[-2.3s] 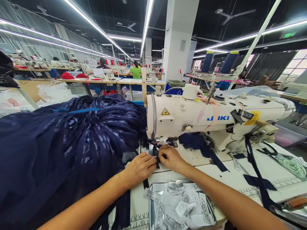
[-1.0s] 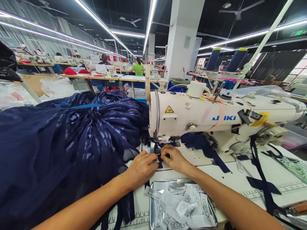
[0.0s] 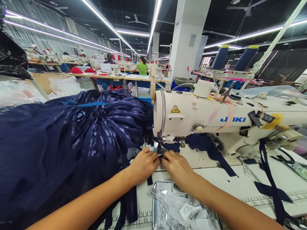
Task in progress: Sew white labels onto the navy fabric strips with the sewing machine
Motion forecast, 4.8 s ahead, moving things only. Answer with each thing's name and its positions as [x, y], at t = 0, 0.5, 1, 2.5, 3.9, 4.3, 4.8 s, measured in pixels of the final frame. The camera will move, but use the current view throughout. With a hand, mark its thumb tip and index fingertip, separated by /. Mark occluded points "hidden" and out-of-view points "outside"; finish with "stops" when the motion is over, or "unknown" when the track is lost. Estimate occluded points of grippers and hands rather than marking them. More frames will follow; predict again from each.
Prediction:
navy fabric strap: [160, 157] [159, 153] [160, 149] [156, 149] [155, 148] stops
short navy fabric strip: [171, 148] [169, 146] [164, 146] [161, 148] stops
left hand: [156, 162]/[154, 166] [155, 167]/[156, 169] [157, 162]/[160, 165] [151, 156]/[154, 155] [147, 160]/[160, 154] [149, 161]/[160, 153] [150, 151]/[156, 148]
right hand: [166, 164]/[162, 166] [168, 158]/[161, 157] [171, 155]/[162, 152] [168, 153]/[163, 148] [168, 156]/[162, 154] [166, 157]/[161, 153] [166, 152]/[162, 145]

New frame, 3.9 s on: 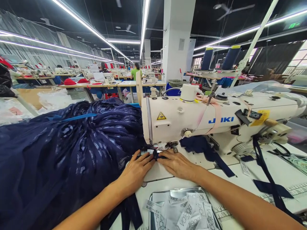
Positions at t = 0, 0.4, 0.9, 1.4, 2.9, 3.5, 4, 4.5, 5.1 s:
bundle of navy fabric pieces: [70, 157] [70, 157] [70, 157] [70, 157] [70, 157] [44, 175] outside [45, 169] [46, 169]
navy fabric strap: [152, 155] [152, 155] [152, 153] [150, 149] [146, 150] [146, 149] hidden hidden hidden
navy fabric strap: hidden hidden hidden hidden hidden hidden hidden [144, 183] [160, 186]
short navy fabric strip: [157, 155] [157, 154] [158, 155] [161, 156] [164, 154] [162, 155] [166, 153] stops
left hand: [143, 170]/[157, 162] [145, 171]/[156, 161] [146, 160]/[152, 156] [147, 156]/[151, 152] [141, 159]/[145, 157] [94, 187]/[103, 188] outside [126, 167]/[130, 171] [150, 178]/[155, 180]
right hand: [164, 164]/[158, 162] [162, 165]/[157, 161] [162, 159]/[158, 152] [171, 167]/[168, 165] [170, 159]/[170, 158] [169, 161]/[170, 162] [116, 158]/[123, 146] unknown

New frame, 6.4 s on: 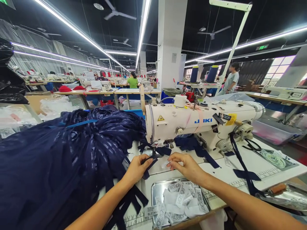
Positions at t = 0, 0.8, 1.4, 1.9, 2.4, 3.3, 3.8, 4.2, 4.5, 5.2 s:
short navy fabric strip: [212, 161] [212, 161] [212, 161] [212, 161] [205, 151] [163, 156] [156, 154] [156, 157] [155, 156] [162, 153]
white label: [166, 165] [152, 162] [152, 159] [152, 160] hidden hidden hidden hidden hidden hidden
right hand: [169, 163]/[168, 163] [154, 156]/[156, 157] [153, 156]/[156, 161] [153, 159]/[154, 160] [208, 155]/[208, 152] [166, 167]/[166, 164] [160, 163]/[161, 167] [156, 159]/[158, 163] [156, 160]/[157, 164] [161, 167]/[156, 167]

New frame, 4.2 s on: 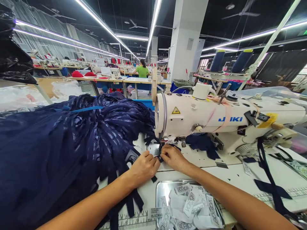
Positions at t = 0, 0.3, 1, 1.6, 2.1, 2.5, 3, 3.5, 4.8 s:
navy fabric strap: [158, 158] [159, 158] [158, 160] [162, 151] [161, 150] [161, 147] [161, 147] [156, 149] [157, 150]
short navy fabric strip: [162, 152] [162, 151] [170, 148] [166, 146] [165, 147] [164, 147] [166, 148] stops
left hand: [158, 161]/[156, 165] [158, 163]/[156, 165] [154, 168]/[153, 170] [160, 162]/[163, 165] [161, 160]/[164, 163] [162, 159]/[165, 161] [163, 154]/[165, 159] [148, 151]/[154, 152] [151, 156]/[156, 153]
right hand: [162, 155]/[164, 159] [162, 155]/[163, 160] [167, 164]/[161, 163] [172, 157]/[163, 152] [172, 156]/[163, 150] [173, 154]/[163, 149] [173, 151]/[163, 147] [168, 158]/[164, 152] [171, 156]/[163, 155]

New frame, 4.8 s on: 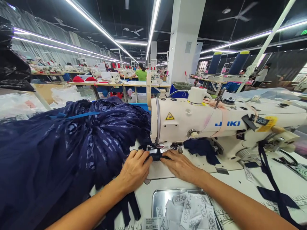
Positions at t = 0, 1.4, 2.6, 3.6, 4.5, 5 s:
navy fabric strap: [154, 157] [155, 152] [156, 152] [156, 150] [153, 150] [154, 158]
short navy fabric strip: [162, 156] [162, 154] [162, 156] [172, 154] [167, 156] [172, 157]
left hand: [148, 163]/[153, 159] [150, 155]/[153, 151] [154, 151]/[154, 150] [151, 150]/[152, 152] [151, 154]/[153, 151] [143, 182]/[144, 184]
right hand: [169, 163]/[160, 161] [166, 163]/[166, 154] [168, 163]/[165, 163] [190, 152]/[187, 154] [180, 162]/[175, 163] [230, 190]/[232, 197]

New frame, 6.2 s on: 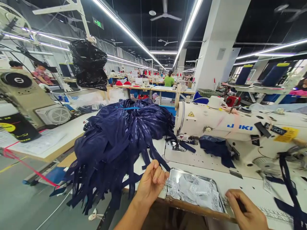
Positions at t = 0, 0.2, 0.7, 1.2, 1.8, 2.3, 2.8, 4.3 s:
navy fabric strap: hidden hidden hidden hidden hidden [182, 143] [175, 152] [169, 154]
white label: hidden hidden hidden hidden hidden hidden [194, 166] [175, 145]
left hand: [156, 161]/[154, 170] [156, 163]/[154, 171] [157, 169]/[153, 171] [159, 168]/[159, 169] [160, 160]/[158, 164] [180, 143]/[184, 143] [180, 151]/[176, 150] [178, 146]/[175, 150]
right hand: [227, 196]/[228, 199] [228, 197]/[228, 200] [228, 196]/[228, 200] [228, 195]/[228, 201] [227, 189]/[229, 198] [196, 185]/[192, 181] [196, 166]/[194, 171] [176, 143]/[178, 146]

